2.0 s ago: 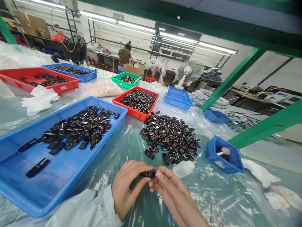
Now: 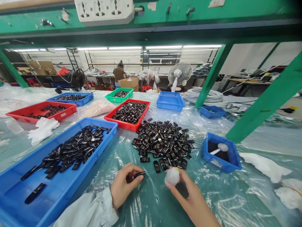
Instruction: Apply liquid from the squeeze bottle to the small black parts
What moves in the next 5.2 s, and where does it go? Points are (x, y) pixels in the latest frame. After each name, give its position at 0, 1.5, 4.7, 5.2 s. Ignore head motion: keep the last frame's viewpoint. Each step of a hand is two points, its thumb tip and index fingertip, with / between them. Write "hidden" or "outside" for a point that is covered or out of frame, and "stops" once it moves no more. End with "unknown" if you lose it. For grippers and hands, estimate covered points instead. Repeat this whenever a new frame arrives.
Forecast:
translucent squeeze bottle with yellow nozzle: (172, 177) (174, 183) hidden (168, 194)
small black plastic part: (138, 175) hidden (141, 187) (141, 188)
left hand: (143, 174)/(143, 173) (138, 173)/(144, 180) (145, 190)/(147, 184) (145, 190)/(147, 184)

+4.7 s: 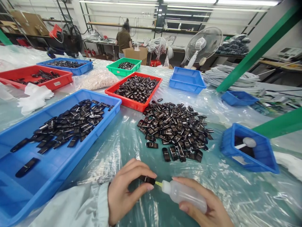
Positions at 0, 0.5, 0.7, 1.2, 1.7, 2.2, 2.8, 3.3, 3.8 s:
translucent squeeze bottle with yellow nozzle: hidden (185, 194) (184, 193) (188, 194) (188, 193) (187, 193) (192, 171) stops
small black plastic part: (148, 180) (147, 178) (147, 177) (149, 176) (149, 177) (149, 177) (143, 164) (145, 168) (150, 179)
left hand: (153, 183)/(157, 178) (153, 182)/(154, 173) (151, 178)/(155, 173) (149, 178)/(155, 169) (152, 181)/(155, 173) (151, 179)/(155, 172) (144, 166)/(146, 161) (146, 169)/(150, 165) (149, 182)/(155, 177)

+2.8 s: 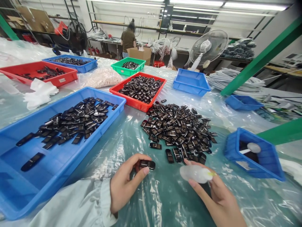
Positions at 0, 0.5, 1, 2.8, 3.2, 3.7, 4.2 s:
small black plastic part: (147, 165) (149, 168) (155, 180) (101, 133) hidden hidden hidden
small black plastic part: (155, 146) (155, 146) (155, 146) (155, 146) (155, 146) (155, 148) (155, 164)
left hand: (148, 166)/(150, 162) (151, 169)/(154, 166) (154, 182)/(160, 178) (106, 149)/(104, 125) (151, 150)/(149, 142) (152, 150)/(153, 148) (156, 158)/(154, 148)
right hand: (191, 176)/(189, 163) (163, 188)/(158, 180) (169, 186)/(169, 191) (269, 199)/(237, 190) (188, 176)/(192, 158) (188, 175)/(187, 162) (189, 175)/(188, 163)

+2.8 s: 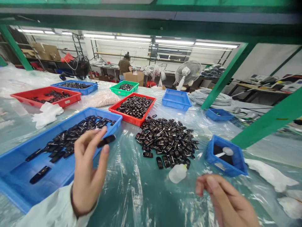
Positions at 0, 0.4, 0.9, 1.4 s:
small black plastic part: (148, 154) (148, 154) (148, 156) (146, 167)
left hand: (110, 152)/(110, 134) (144, 158)/(143, 152) (145, 159)/(146, 156) (146, 161)/(146, 156)
right hand: (213, 177)/(202, 179) (175, 178)/(178, 163) (175, 177)/(175, 167) (176, 178)/(176, 169)

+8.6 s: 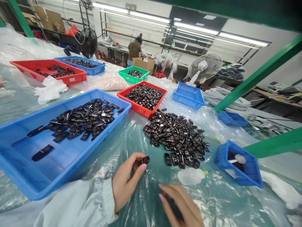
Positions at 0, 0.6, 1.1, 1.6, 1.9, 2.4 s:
small black plastic part: (143, 161) (147, 167) (153, 180) (152, 169) hidden hidden
left hand: (145, 161)/(147, 161) (148, 170)/(151, 165) (151, 181)/(158, 176) (139, 167)/(148, 157) (131, 146)/(136, 135) (157, 147)/(158, 147)
right hand: (165, 195)/(161, 188) (161, 174)/(156, 172) (164, 180)/(162, 183) (181, 190)/(180, 187) (208, 180)/(217, 166) (185, 179)/(183, 170)

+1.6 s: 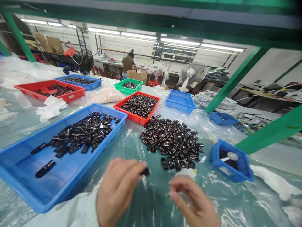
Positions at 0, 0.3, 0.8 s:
translucent squeeze bottle with yellow nozzle: (186, 174) (186, 174) (183, 180)
left hand: (134, 170)/(141, 160) (128, 154)/(132, 142) (153, 153)/(154, 153)
right hand: (171, 187)/(173, 186) (199, 177)/(206, 164) (180, 180)/(179, 172)

